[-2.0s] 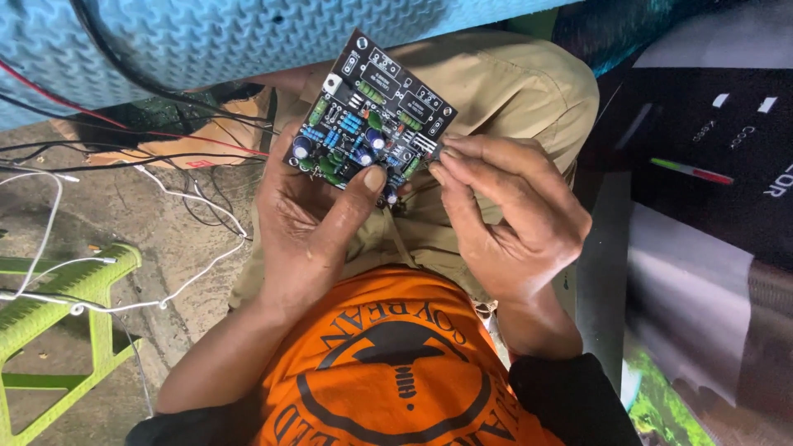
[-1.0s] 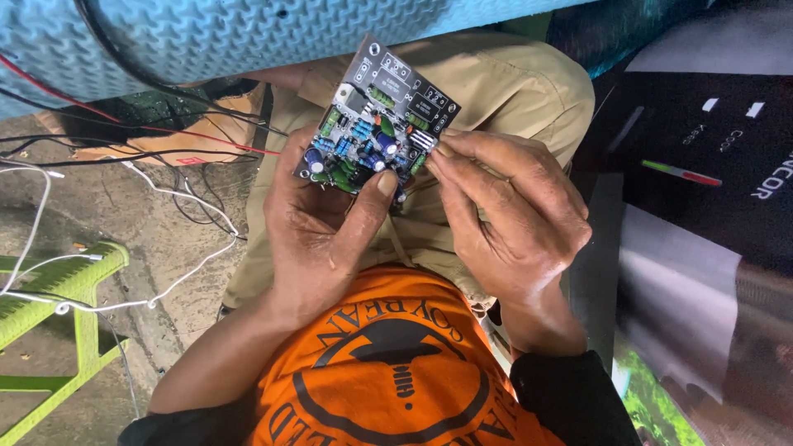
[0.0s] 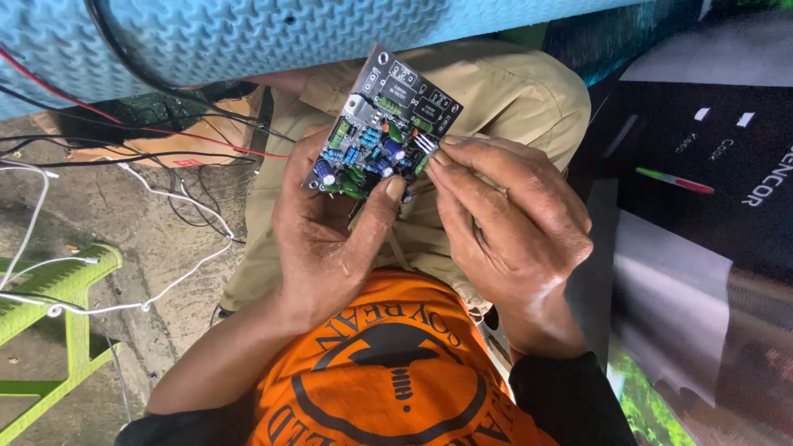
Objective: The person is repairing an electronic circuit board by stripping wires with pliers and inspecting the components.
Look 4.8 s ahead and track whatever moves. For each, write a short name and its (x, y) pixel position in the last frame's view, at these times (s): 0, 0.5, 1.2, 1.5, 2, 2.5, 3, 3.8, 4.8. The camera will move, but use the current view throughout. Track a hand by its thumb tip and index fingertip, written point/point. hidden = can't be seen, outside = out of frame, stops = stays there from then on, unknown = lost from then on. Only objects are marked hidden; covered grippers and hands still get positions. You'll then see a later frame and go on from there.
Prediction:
black populated circuit board: (383, 129) (385, 132) (388, 130) (369, 118) (368, 125) (402, 154) (389, 193) (385, 183) (363, 177)
small three-legged transistor: (432, 146) (433, 145) (430, 142) (414, 139) (407, 129) hidden hidden hidden (375, 171)
left hand: (392, 185)/(359, 138) (394, 182)/(367, 142) (393, 184)/(356, 140) (372, 176)/(339, 130) (378, 190)/(350, 126) (344, 208)/(345, 161) (373, 194)/(354, 149) (368, 181)/(353, 152) (364, 177)/(353, 138)
right hand: (436, 158)/(436, 163) (436, 153)/(437, 161) (424, 153)/(430, 154) (461, 147)/(488, 119) (427, 145)/(439, 98) (442, 134)/(434, 96) (411, 156)/(393, 139) (397, 166)/(391, 143) (378, 176)/(382, 162)

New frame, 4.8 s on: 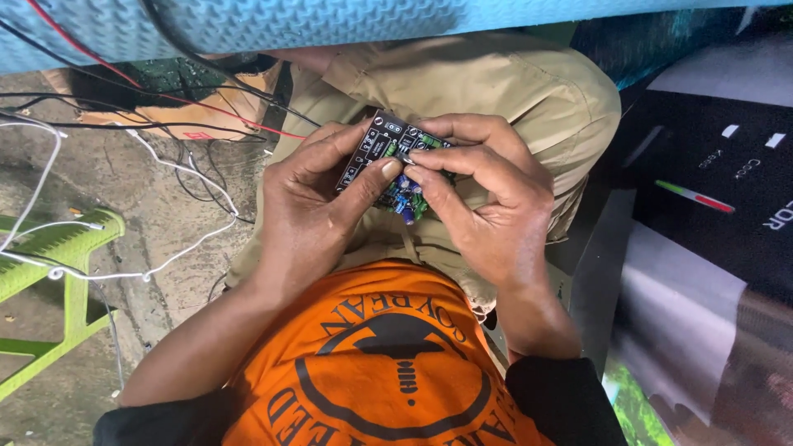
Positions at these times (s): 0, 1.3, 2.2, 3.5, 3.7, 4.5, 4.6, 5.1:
black populated circuit board: (394, 165) (413, 169) (428, 177) (428, 162) (429, 168) (433, 174) stops
small three-legged transistor: (409, 160) (422, 146) (437, 137) (437, 138) (445, 149) (446, 163) (446, 165) (441, 158)
left hand: (394, 165)/(387, 123) (399, 163)/(401, 130) (400, 160)/(413, 123) (410, 163)/(413, 120) (412, 169)/(417, 129) (414, 177)/(422, 139) (414, 176)/(421, 141) (408, 173)/(417, 140)
right hand: (412, 165)/(417, 151) (436, 153)/(429, 143) (445, 134)/(447, 138) (440, 141)/(445, 129) (443, 154)/(458, 140) (446, 177)/(462, 163) (448, 179)/(461, 164) (466, 176)/(483, 152)

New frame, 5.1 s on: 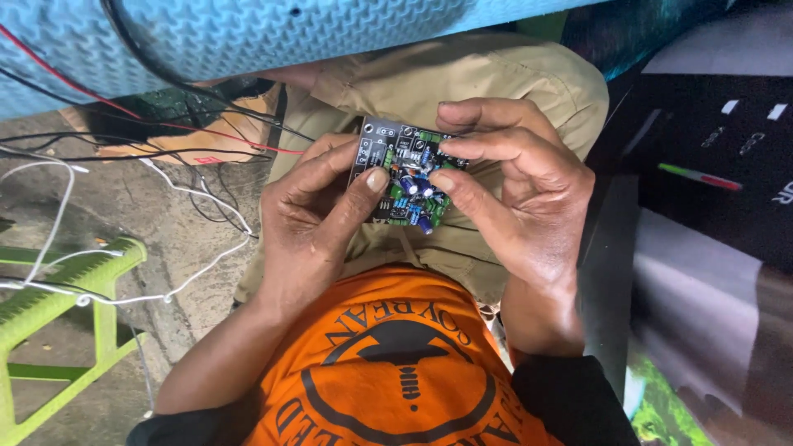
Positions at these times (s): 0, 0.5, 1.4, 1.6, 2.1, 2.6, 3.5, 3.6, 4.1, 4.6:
black populated circuit board: (406, 173) (404, 152) outside outside outside outside outside outside outside outside
left hand: (380, 175)/(387, 144) (369, 152)/(374, 122) outside outside outside outside outside outside outside outside
right hand: (437, 174)/(448, 149) (453, 172)/(467, 169) unknown

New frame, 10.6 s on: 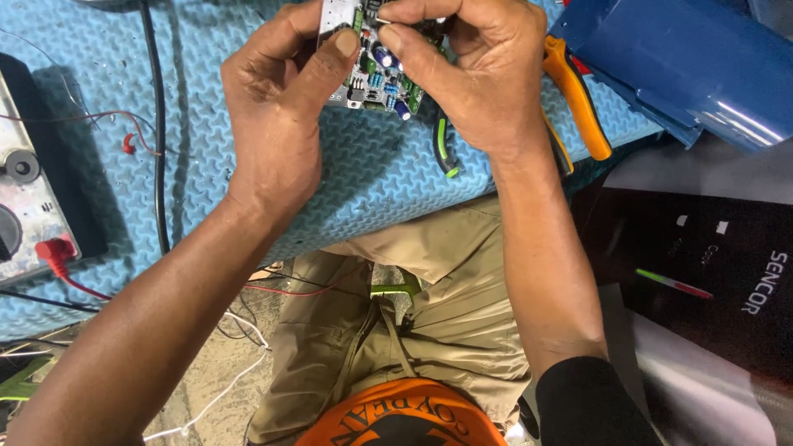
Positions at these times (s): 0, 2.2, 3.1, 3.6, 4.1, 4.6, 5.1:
black populated circuit board: (380, 55) (382, 63) (367, 66) (364, 64) (359, 59) (358, 58) (368, 66)
small three-legged transistor: (380, 21) (389, 16) (395, 33) (392, 32) (374, 17) (381, 20) (380, 13)
left hand: (350, 39)/(354, 11) (373, 41)/(370, 24) (390, 54)/(373, 44) (384, 55)/(368, 46) (367, 39)/(361, 9) (372, 38)/(365, 30) (339, 40)/(356, 12)
right hand: (385, 27)/(396, 21) (408, 23)/(414, 15) (402, 41)/(418, 3) (407, 35)/outside (418, 16)/outside (392, 37)/(396, 11) (391, 25)/(398, 12)

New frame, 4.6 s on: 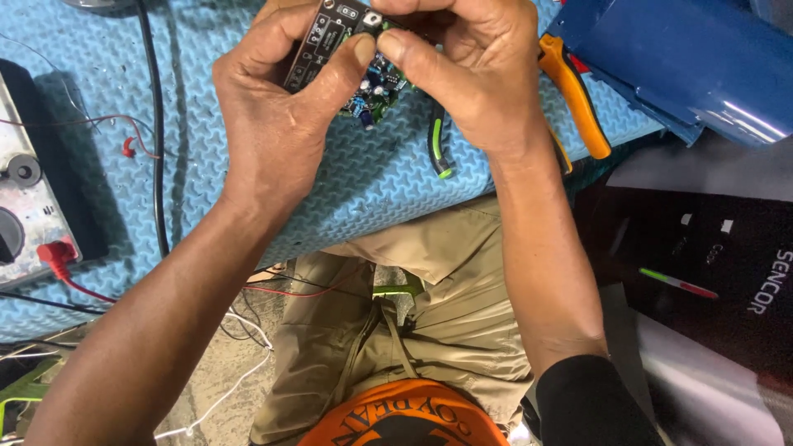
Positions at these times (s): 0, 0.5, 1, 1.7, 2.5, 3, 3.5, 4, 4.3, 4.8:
black populated circuit board: (354, 59) (364, 67) (359, 73) (363, 76) (338, 83) (328, 98) stops
small three-legged transistor: (373, 21) (373, 14) (369, 24) (348, 42) (419, 115) (423, 222) (341, 277) (310, 271) (281, 281) (253, 273)
left hand: (365, 40)/(357, 31) (331, 42)/(347, 14) (332, 30)/(347, 19) (327, 28)/(327, 59) (328, 55)/(341, 56) (415, 251)/(420, 214) (346, 287)/(341, 276) (321, 286)/(306, 275) (293, 299)/(280, 288) (263, 291)/(248, 278)
right hand: (385, 38)/(388, 12) (384, 26)/(391, 13) (377, 29)/(377, 18) (368, 25)/(356, 34) (434, 127)/(416, 103) (438, 231)/(434, 215) (437, 245)/(440, 240) (412, 149)/(443, 107) (441, 132)/(439, 97) (536, 105)/(569, 83)

